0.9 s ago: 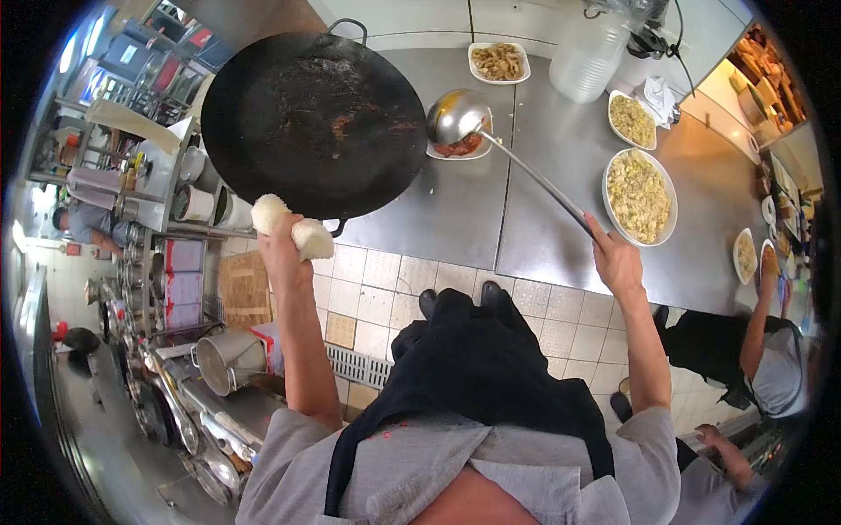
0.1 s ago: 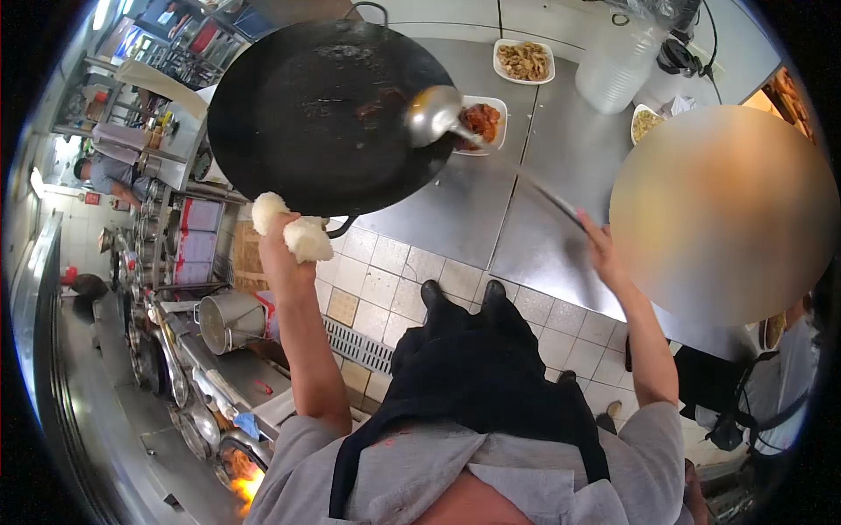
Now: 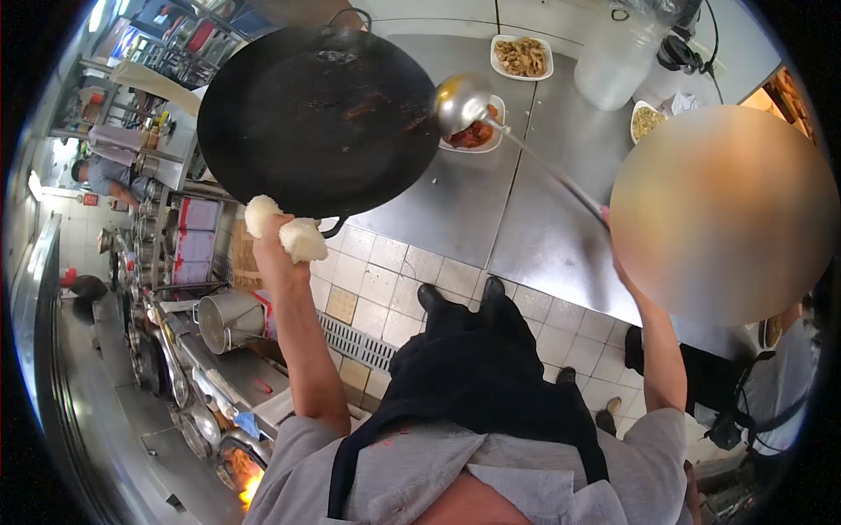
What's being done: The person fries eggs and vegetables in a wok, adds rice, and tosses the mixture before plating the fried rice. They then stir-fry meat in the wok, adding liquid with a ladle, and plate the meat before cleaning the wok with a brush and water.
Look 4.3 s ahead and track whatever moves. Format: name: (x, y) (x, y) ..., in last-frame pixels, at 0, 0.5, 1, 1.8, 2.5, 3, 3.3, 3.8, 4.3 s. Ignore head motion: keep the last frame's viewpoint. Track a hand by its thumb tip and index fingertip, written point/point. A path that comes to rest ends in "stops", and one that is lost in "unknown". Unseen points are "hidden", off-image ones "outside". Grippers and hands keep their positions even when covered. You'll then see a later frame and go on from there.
large black wok: (318, 122) (299, 220) (224, 388) (255, 467) stops
long-handled metal ladle: (461, 105) (287, 160) (220, 234) (160, 347) (172, 471) (206, 482) (178, 443) (157, 439) (171, 448)
white cloth: (290, 232) (251, 351) (235, 453) (254, 475) (250, 461) (300, 452) hidden hidden hidden
left hand: (283, 216)/(282, 216) (239, 330)/(242, 324) (227, 448)/(227, 451) (248, 477)/(248, 476) (248, 466)/(249, 463) (297, 456)/(306, 456) (298, 447)/(306, 449) (264, 444)/(272, 450) (273, 434)/(284, 441)
right hand: (616, 239)/(604, 212) (459, 308)/(474, 303) (313, 331)/(329, 333) (209, 350)/(211, 343) (191, 438)/(190, 438) (209, 467)/(208, 465) (192, 435)/(191, 433) (171, 426)/(170, 422) (178, 414)/(181, 417)

